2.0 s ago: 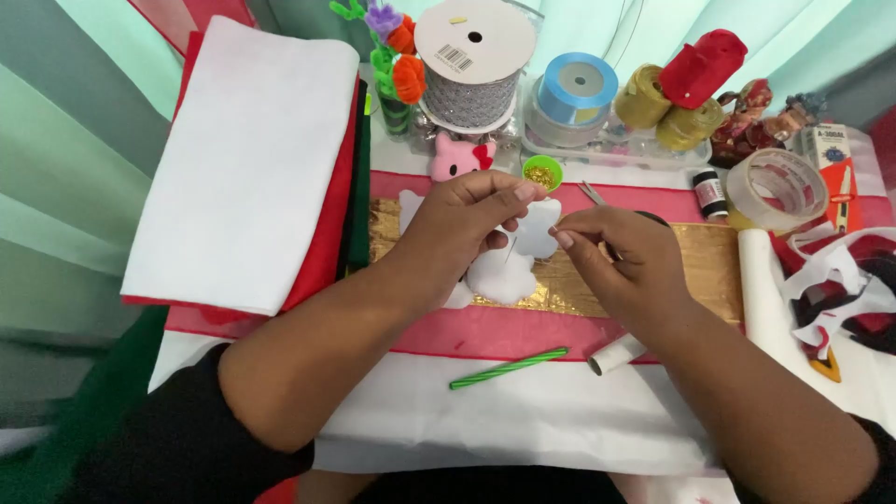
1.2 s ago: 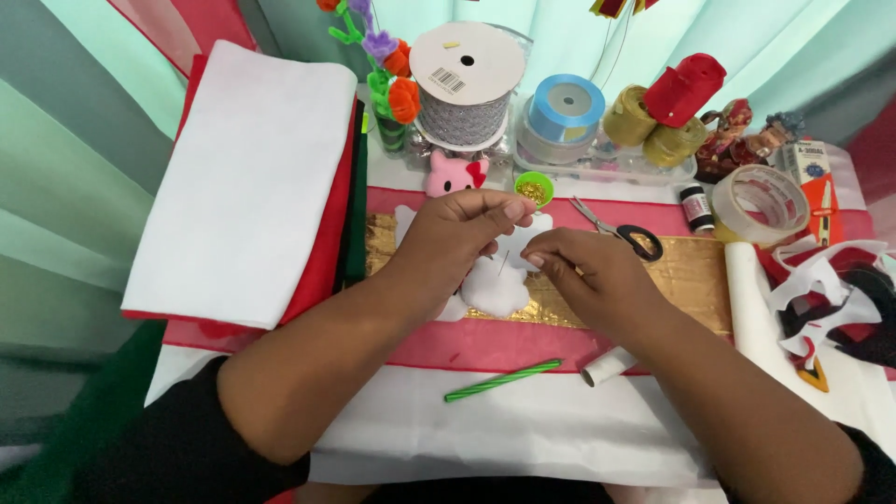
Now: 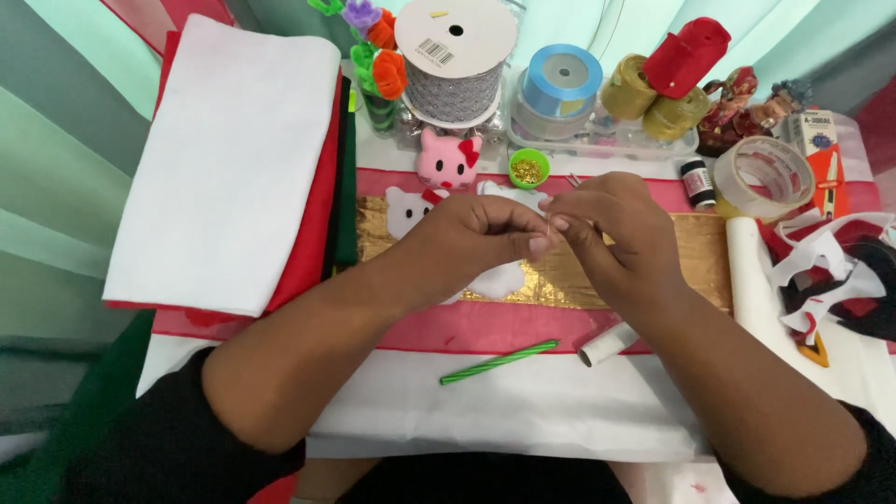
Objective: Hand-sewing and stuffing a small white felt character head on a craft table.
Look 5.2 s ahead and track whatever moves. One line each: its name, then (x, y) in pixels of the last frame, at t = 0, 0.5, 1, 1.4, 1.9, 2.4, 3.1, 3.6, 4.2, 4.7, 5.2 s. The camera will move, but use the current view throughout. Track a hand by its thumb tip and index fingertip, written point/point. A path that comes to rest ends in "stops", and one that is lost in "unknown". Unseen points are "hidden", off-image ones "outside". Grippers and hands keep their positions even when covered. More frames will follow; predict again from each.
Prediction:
white sewing thread: (550, 230) (538, 205) (538, 207) (544, 223) (553, 217) (549, 216) (538, 221) (565, 197) (562, 206) (544, 215) (546, 218)
left hand: (549, 234)/(561, 231) (537, 216)/(544, 201) (540, 217)/(545, 204) (547, 228)/(554, 218) (545, 229)/(552, 212) (544, 227)/(551, 200) (527, 202)/(537, 171) (546, 237)/(561, 208) (549, 234)/(559, 231) (543, 221)/(552, 214) (549, 226)/(554, 218)
right hand: (557, 213)/(545, 204) (544, 223)/(542, 212) (541, 228)/(539, 212) (544, 233)/(543, 230) (552, 231)/(553, 228) (550, 227)/(544, 220) (548, 219)/(542, 216) (566, 212)/(564, 207) (559, 226)/(556, 217) (553, 230)/(551, 221) (548, 235)/(551, 228)

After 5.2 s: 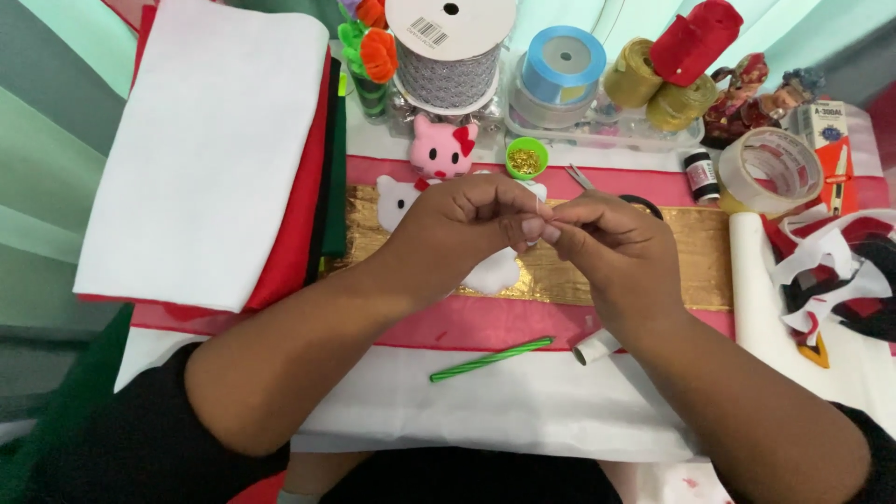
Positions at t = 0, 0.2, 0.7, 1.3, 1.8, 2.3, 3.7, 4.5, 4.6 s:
left hand: (542, 221)/(548, 213) (545, 226)/(552, 216) (534, 212)/(543, 208) (496, 175)/(491, 157) (537, 227)/(537, 218) (517, 214)/(518, 217) (526, 223)/(521, 225) (530, 227)/(538, 214) (533, 225)/(538, 222)
right hand: (542, 230)/(546, 223) (542, 232)/(546, 229) (556, 226)/(558, 224) (563, 220)/(566, 218) (555, 221)/(554, 227) (569, 207)/(585, 193) (544, 218)/(538, 209) (552, 210)/(548, 208) (551, 213)/(546, 210)

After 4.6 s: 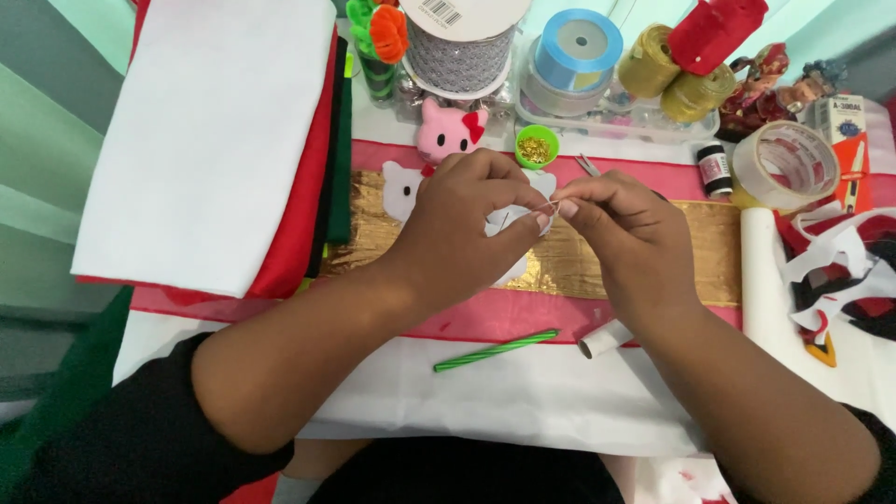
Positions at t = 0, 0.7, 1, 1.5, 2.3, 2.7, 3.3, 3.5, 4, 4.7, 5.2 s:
white sewing thread: (552, 209) (546, 211) (553, 207) (548, 218) (553, 207) (551, 206) (545, 188) (538, 207) (540, 191) (553, 202) (555, 204)
left hand: (546, 216)/(550, 213) (541, 215)/(539, 219) (542, 224)/(538, 208) (533, 220)/(538, 223) (538, 218)/(542, 211) (544, 217)/(544, 209) (536, 187)/(538, 188) (538, 189)/(537, 192) (518, 176)/(516, 182) (511, 169)/(515, 173) (511, 168)/(515, 171)
right hand: (564, 204)/(558, 200) (557, 205)/(550, 210) (566, 209)/(560, 213) (561, 220)/(558, 227) (564, 208)/(557, 213) (559, 208)/(557, 214) (550, 244)/(561, 159) (539, 237)/(540, 168) (562, 209)/(558, 209) (570, 211)/(561, 212) (577, 217)/(563, 219)

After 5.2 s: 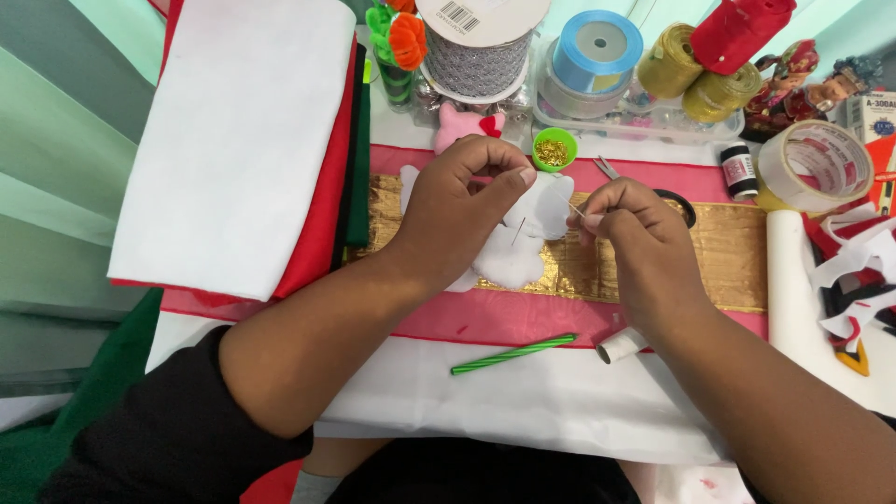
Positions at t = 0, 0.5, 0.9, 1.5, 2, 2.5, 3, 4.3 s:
white sewing thread: (571, 207) (569, 207) (568, 183) (568, 200) (549, 208) (547, 205) (548, 210) (571, 209)
left hand: (526, 171)/(531, 175) (519, 174)/(528, 183) (508, 157)/(516, 160) (547, 183)/(561, 191) (531, 174)/(550, 175) (530, 165)/(541, 164) (532, 167)/(546, 166) (563, 215)/(576, 200)
right hand: (594, 220)/(580, 222) (589, 221)/(578, 224) (612, 202)/(604, 202) (579, 211)/(579, 209) (555, 230)/(555, 228) (557, 234)/(551, 236) (565, 237)/(554, 236) (578, 208)/(576, 202)

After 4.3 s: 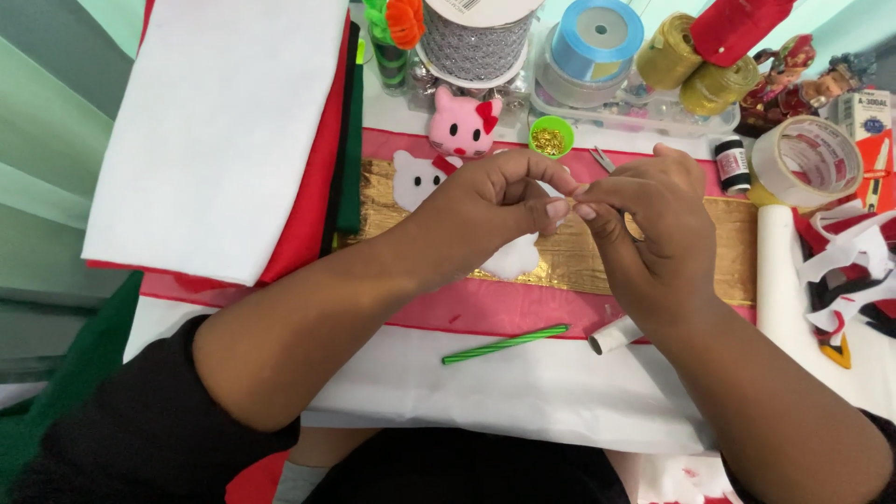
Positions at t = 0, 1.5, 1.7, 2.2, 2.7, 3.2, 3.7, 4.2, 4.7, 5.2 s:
white sewing thread: (573, 200) (571, 193) (570, 193) (572, 198) (574, 205) (565, 218) (563, 212) (562, 210) (576, 193) (588, 194)
left hand: (565, 206)/(577, 191) (570, 203)/(570, 204) (568, 202)/(568, 205) (571, 210)/(564, 210) (570, 203)/(566, 210) (563, 202)/(560, 208) (562, 198)/(557, 212) (562, 202)/(561, 216) (553, 184)/(558, 172) (577, 212)/(581, 201)
right hand: (580, 199)/(578, 194) (574, 215)/(574, 208) (574, 215)/(572, 206) (569, 213)/(563, 209) (579, 214)/(575, 214) (575, 215)/(584, 220) (569, 212)/(566, 215) (560, 214)/(570, 211) (579, 200)/(582, 206) (592, 201)/(591, 207)

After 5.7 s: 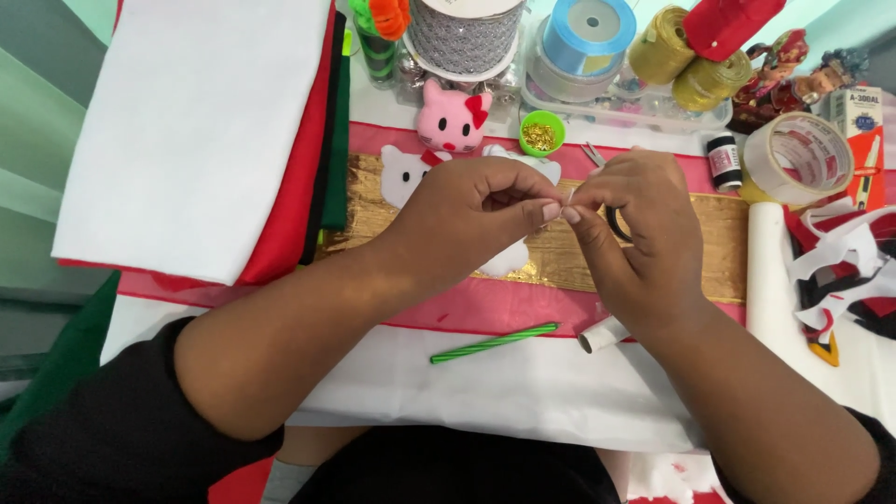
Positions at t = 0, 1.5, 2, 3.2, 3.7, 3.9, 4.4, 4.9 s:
sewing needle: hidden (502, 216) (505, 212) (504, 219) (513, 202) (504, 194) (478, 169) (439, 132)
white sewing thread: (568, 199) (554, 196) (553, 203) (603, 184) (620, 211) (610, 216) (558, 153) (599, 83)
left hand: (558, 208)/(567, 214) (519, 163)/(511, 184) (515, 159)/(507, 179) (520, 239)/(513, 212) (513, 206)/(494, 231) (520, 191)/(485, 222) (501, 154)/(501, 193) (432, 71)/(465, 107)
right hand: (574, 204)/(575, 207) (559, 211)/(557, 215) (557, 215)/(560, 226) (747, 136)/(738, 141) (721, 138)/(893, 70) (653, 149)/(661, 121) (602, 166)/(587, 193) (731, 99)/(730, 130)

